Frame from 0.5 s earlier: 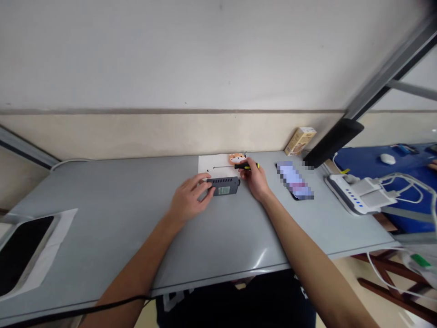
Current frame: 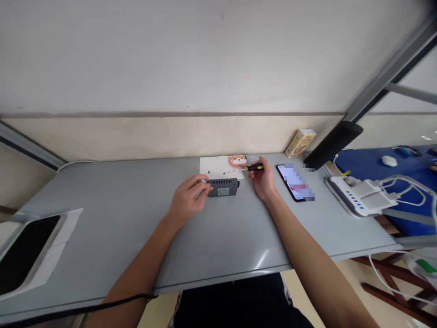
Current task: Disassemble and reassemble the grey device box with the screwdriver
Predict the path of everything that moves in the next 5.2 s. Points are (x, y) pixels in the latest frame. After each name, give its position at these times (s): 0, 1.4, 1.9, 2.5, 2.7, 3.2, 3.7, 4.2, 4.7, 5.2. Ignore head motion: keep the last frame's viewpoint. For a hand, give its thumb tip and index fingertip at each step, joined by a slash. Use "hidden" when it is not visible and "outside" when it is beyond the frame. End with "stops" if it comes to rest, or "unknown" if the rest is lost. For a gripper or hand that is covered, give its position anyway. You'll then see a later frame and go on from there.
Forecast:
black and yellow screwdriver: (251, 169) (255, 171) (255, 172) (255, 172) (255, 171) (247, 165) (232, 170) (234, 170) (239, 168) (244, 167)
grey device box with circuit board: (222, 188) (222, 186) (223, 186) (222, 185) (222, 186) (223, 186) (224, 186) (221, 187) (225, 196) (225, 197)
left hand: (208, 188)/(209, 192) (224, 188)/(229, 183) (223, 188)/(229, 186) (222, 188)/(229, 185) (221, 189)/(229, 186) (223, 190)/(232, 185) (221, 191)/(232, 185) (216, 193)/(224, 183) (215, 187)/(214, 189) (220, 209)/(225, 188)
right hand: (259, 156)/(256, 164) (261, 161)/(261, 165) (261, 160)/(260, 165) (261, 161)/(260, 165) (261, 161)/(260, 165) (256, 156)/(250, 163) (236, 165)/(233, 169) (241, 163)/(235, 169) (248, 158)/(240, 166) (253, 157)/(245, 165)

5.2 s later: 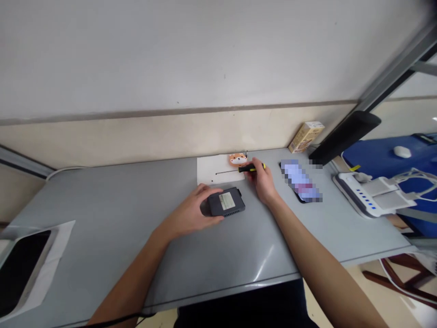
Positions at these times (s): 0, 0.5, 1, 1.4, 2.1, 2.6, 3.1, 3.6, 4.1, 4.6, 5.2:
black and yellow screwdriver: (244, 169) (245, 175) (240, 177) (240, 176) (236, 174) (252, 170) (255, 173) (253, 174) (255, 174) stops
grey device box with circuit board: (225, 202) (224, 194) (224, 194) (224, 194) (224, 194) (215, 194) (216, 194) (215, 194) (215, 194) (216, 193) (219, 197)
small black screw: (212, 181) (212, 181) (212, 181) (212, 181) (218, 180) (222, 178) hidden hidden hidden hidden hidden
left hand: (221, 216)/(224, 193) (204, 185)/(214, 192) (204, 193)/(211, 186) (203, 196)/(211, 192) (204, 194)/(215, 186) (199, 190)/(208, 184) (218, 197)/(226, 186) (218, 197)/(226, 186) (218, 197)/(227, 187) (220, 197)/(228, 187) (213, 196)/(222, 189)
right hand: (254, 157)/(246, 166) (254, 159)/(251, 169) (249, 160)/(243, 171) (250, 160)/(245, 171) (244, 163)/(238, 172) (263, 159)/(261, 164) (262, 162)/(262, 166) (261, 162)/(259, 167) (262, 162)/(261, 166) stops

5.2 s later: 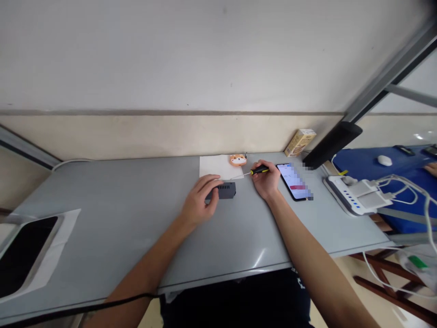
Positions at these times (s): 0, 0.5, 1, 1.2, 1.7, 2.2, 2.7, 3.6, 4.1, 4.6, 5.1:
black and yellow screwdriver: (255, 170) (256, 170) (261, 171) (260, 172) (256, 171) (239, 162) (252, 168) (252, 166) (255, 166) (261, 184) (246, 194)
left hand: (215, 189)/(224, 183) (224, 195)/(231, 185) (222, 193)/(231, 185) (223, 193)/(231, 185) (223, 193)/(232, 185) (223, 194)/(231, 185) (222, 193)/(231, 183) (207, 182)/(209, 182) (215, 194)/(215, 184) (211, 183)/(210, 179) (214, 185)/(213, 185)
right hand: (261, 162)/(262, 165) (264, 158)/(264, 164) (278, 152)/(266, 167) (275, 153)/(264, 168) (266, 155)/(261, 168) (230, 142)/(239, 157) (266, 147)/(255, 162) (264, 151)/(257, 162) (266, 152)/(260, 162) (270, 169)/(269, 183) (245, 183)/(254, 194)

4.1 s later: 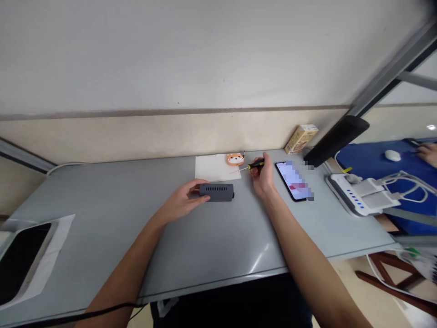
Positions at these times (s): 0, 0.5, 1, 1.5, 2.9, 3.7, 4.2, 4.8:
black and yellow screwdriver: (252, 166) (256, 189) (241, 199) (224, 205) (250, 183) (258, 176) (258, 178) (241, 183)
grey device box with circuit board: (216, 191) (216, 189) (218, 194) (218, 194) (219, 193) (218, 193) (218, 197) (209, 203)
grey device cover: hidden (216, 188) (218, 192) (216, 193) (221, 191) (218, 192) (219, 196) (209, 203)
left hand: (209, 198)/(210, 186) (206, 185)/(205, 180) (209, 187)/(209, 186) (206, 186)/(209, 182) (222, 202)/(224, 204) (207, 183)/(205, 187) (214, 200)/(213, 195) (202, 191)/(207, 196)
right hand: (264, 151)/(257, 161) (266, 173)/(265, 187) (240, 187)/(249, 198) (219, 197)/(227, 208) (257, 165)/(255, 178) (268, 162)/(263, 171) (271, 161)/(262, 173) (247, 168)/(245, 182)

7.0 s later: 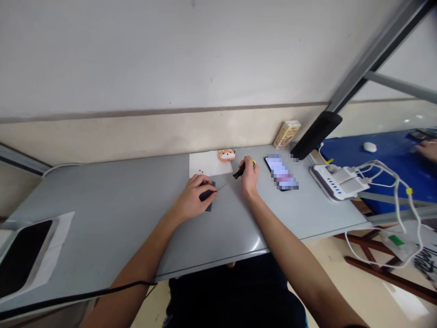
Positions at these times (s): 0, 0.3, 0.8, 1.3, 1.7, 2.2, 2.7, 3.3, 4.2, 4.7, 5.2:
black and yellow screwdriver: (238, 173) (240, 173) (242, 171) (242, 170) (243, 173) (236, 181) (225, 186) (239, 176) (231, 178) (229, 178) (228, 175)
grey device box with circuit board: (204, 196) (204, 196) (202, 196) (202, 196) (206, 199) (212, 191) (216, 190) (209, 192) stops
grey device cover: (206, 195) (205, 196) (202, 195) (202, 195) (207, 198) (212, 190) (216, 188) (232, 183) stops
left hand: (215, 193)/(216, 193) (209, 185)/(211, 185) (198, 166)/(199, 167) (195, 188)/(198, 179) (206, 200)/(204, 179) (208, 203)/(209, 184) (215, 203)/(213, 181) (208, 203)/(210, 180) (216, 198)/(219, 187) stops
right hand: (246, 157)/(242, 167) (247, 157)/(241, 167) (249, 158)/(244, 166) (250, 157)/(245, 165) (251, 157)/(248, 168) (236, 168)/(242, 179) (230, 175)/(228, 185) (245, 160)/(242, 173) (235, 163)/(236, 176) (233, 166)/(235, 177) (229, 165)/(236, 165)

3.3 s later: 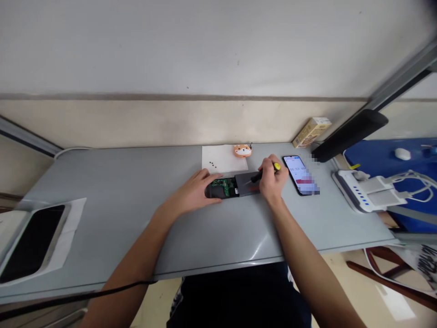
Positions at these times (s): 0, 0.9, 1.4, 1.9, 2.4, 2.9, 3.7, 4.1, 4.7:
black and yellow screwdriver: (259, 177) (250, 178) (248, 178) (247, 174) (249, 165) (248, 167) (243, 160) (243, 164) (246, 163)
left hand: (221, 201)/(223, 176) (229, 196)/(232, 185) (228, 195)/(231, 187) stops
right hand: (267, 160)/(263, 173) (257, 163)/(255, 176) (254, 165)/(254, 177) (250, 163)/(256, 164) (263, 152)/(251, 151) (264, 154)/(254, 157) (255, 139)/(243, 152) (253, 144)/(248, 155) (257, 143)/(251, 155)

